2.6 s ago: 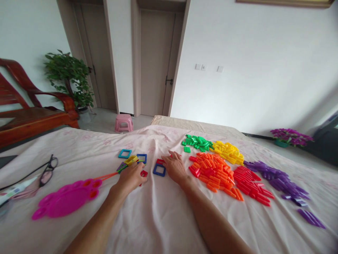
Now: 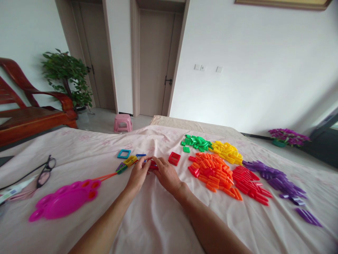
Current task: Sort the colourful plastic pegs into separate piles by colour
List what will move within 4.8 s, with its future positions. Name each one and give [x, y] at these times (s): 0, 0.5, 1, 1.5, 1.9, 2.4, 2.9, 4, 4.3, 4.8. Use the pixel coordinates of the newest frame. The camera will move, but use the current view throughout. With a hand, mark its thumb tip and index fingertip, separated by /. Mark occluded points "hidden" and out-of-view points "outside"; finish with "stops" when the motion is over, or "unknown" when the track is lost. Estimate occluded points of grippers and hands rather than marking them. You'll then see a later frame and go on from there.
red rectangular magnetic tile stack: [153, 167] [152, 162] [155, 159] [164, 154] stops
yellow square magnetic tile: [131, 161] [131, 161] [131, 161] [131, 161] [131, 161] [134, 156] [147, 159] [152, 160] [154, 163] [174, 145]
green triangle magnetic tile: [121, 168] [121, 168] [121, 168] [121, 168] [121, 168] [132, 167] [148, 170] [149, 172] [154, 178] [150, 170]
left hand: [152, 160]/[152, 158] [155, 165]/[153, 158] [157, 160]/[153, 157] [166, 154]/[162, 152] [154, 157]/[153, 150] [135, 158]/[133, 157] [150, 161]/[148, 159] [149, 159]/[152, 161] [158, 168]/[158, 161] [158, 171]/[157, 164]
right hand: [153, 169]/[152, 157] [155, 168]/[152, 159] [172, 153]/[170, 148] [183, 153]/[180, 149] [185, 153]/[181, 149] [181, 153]/[177, 150] [160, 163]/[158, 157] [160, 162]/[159, 157] [160, 161]/[157, 160] [176, 146]/[175, 145]

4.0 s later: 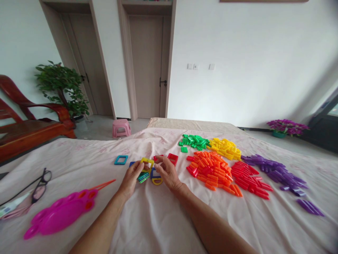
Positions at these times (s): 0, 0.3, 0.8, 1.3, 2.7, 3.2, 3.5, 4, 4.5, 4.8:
yellow square magnetic tile: [147, 164] [149, 167] [169, 147] stops
dark blue square magnetic tile: [156, 174] [156, 174] [156, 174] [156, 174] [157, 169] [155, 170] [156, 169] [156, 169] [159, 171] [164, 170]
dark blue square magnetic tile: [133, 165] [133, 165] [133, 165] [133, 165] [143, 168] [153, 171] [154, 170] [155, 170] [158, 171] [164, 171]
yellow and red semicircle magnetic tile: [157, 181] [157, 181] [157, 181] [157, 181] [157, 181] [152, 178] [153, 180] [155, 179] [153, 183] [149, 179]
green triangle magnetic tile: [143, 177] [147, 183] [143, 175] [140, 177] [138, 187] stops
left hand: [144, 164]/[147, 165] [154, 171]/[153, 164] [154, 174]/[154, 167] [154, 174]/[155, 175] [146, 172]/[144, 162] [146, 173]/[152, 166] [153, 173]/[153, 166] [155, 174]/[152, 167] [157, 174]/[156, 167] [153, 169]/[151, 166]
right hand: [155, 165]/[155, 160] [155, 164]/[152, 164] [171, 147]/[171, 146] [173, 148]/[172, 147] [158, 164]/[159, 164] [159, 167]/[157, 165] [161, 167]/[158, 163] [162, 167]/[157, 164] [159, 166]/[157, 169] [167, 165]/[165, 168]

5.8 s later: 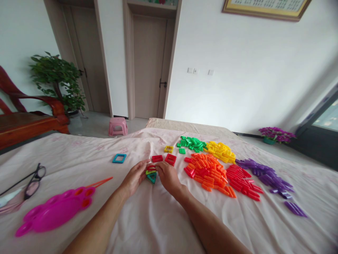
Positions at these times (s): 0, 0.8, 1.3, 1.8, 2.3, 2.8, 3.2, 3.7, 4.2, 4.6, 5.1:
green triangle magnetic tile: [152, 177] [153, 180] [155, 186] [155, 186] [155, 178] [157, 172] [152, 167] [156, 167] [153, 166] [153, 167] [153, 169]
left hand: [147, 162]/[150, 161] [154, 172]/[153, 160] [155, 169]/[154, 166] [146, 167]/[147, 166] [146, 166]/[147, 162] [158, 176]/[158, 165] [153, 169]/[153, 163] [154, 169]/[153, 164] [153, 167]/[153, 164] stops
right hand: [157, 167]/[152, 167] [155, 171]/[150, 169] [157, 166]/[155, 165] [152, 178]/[153, 174] [155, 181]/[153, 179] [157, 167]/[157, 164] [155, 165]/[154, 162] [157, 164]/[155, 166] [155, 167]/[153, 164] [154, 171]/[152, 165] [155, 173]/[152, 166]

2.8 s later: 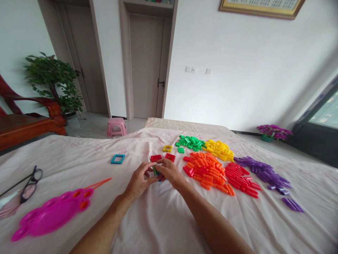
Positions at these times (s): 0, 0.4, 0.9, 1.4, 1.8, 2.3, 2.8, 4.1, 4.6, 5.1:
green triangle magnetic tile: [156, 171] [151, 167] [155, 166] [152, 166] [152, 167] [152, 169] [154, 168] stops
left hand: [157, 176]/[157, 164] [152, 169]/[152, 163] [153, 169]/[152, 164] [152, 167]/[152, 164] [151, 167]/[152, 165] [150, 166]/[151, 165] [153, 169]/[153, 165] [150, 165]/[148, 162] [151, 166]/[152, 165] [150, 166]/[153, 165]
right hand: [156, 166]/[156, 164] [153, 165]/[152, 162] [156, 163]/[154, 166] [153, 167]/[152, 163] [153, 170]/[151, 165] [154, 173]/[151, 166] [156, 173]/[151, 167] [155, 169]/[152, 162] [152, 174]/[151, 163] [154, 170]/[152, 162]

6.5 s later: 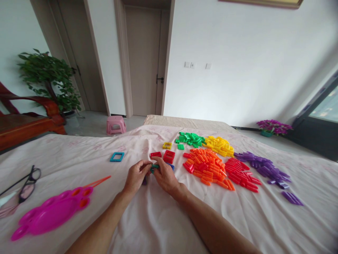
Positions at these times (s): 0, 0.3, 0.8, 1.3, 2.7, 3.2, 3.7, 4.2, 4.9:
green triangle magnetic tile: [154, 167] [147, 165] [146, 167] [147, 168] [146, 171] stops
purple triangle magnetic tile: [144, 181] [144, 181] [144, 181] [142, 180] [147, 166] [151, 163] [145, 162] [140, 158] [145, 156]
left hand: [152, 164]/[152, 164] [145, 160]/[145, 160] [144, 162]/[144, 163] [145, 165]/[145, 164] [145, 161]/[150, 161] [150, 163]/[153, 162] [143, 160]/[144, 164] [137, 158]/[137, 159] [142, 151]/[146, 152]
right hand: [157, 169]/[152, 158] [159, 168]/[154, 155] [154, 172]/[147, 170] [143, 190]/[142, 179] [150, 169]/[146, 169] [154, 163]/[151, 164] [168, 153]/[163, 156] [174, 153]/[170, 152] [177, 152]/[173, 152]

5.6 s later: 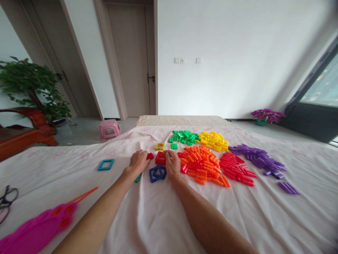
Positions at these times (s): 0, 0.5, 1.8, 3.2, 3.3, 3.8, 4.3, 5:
dark blue square magnetic tile: [158, 174] [158, 174] [158, 174] [150, 176] [150, 174] [154, 174] [154, 176] [152, 178]
teal and blue square magnetic tile: [106, 164] [106, 164] [120, 160] [131, 170] [130, 170] [133, 171] [149, 175] [153, 175]
left hand: [150, 159]/[149, 158] [148, 153]/[147, 155] [117, 160]/[114, 159] [129, 176]/[127, 171] [129, 176]/[126, 171] [131, 176]/[130, 172] [146, 180]/[143, 171] [147, 182]/[147, 171]
right hand: [168, 152]/[164, 152] [168, 152]/[164, 152] [168, 152]/[164, 153] [154, 170]/[150, 167] [156, 166]/[153, 163] [161, 166]/[160, 169] unknown

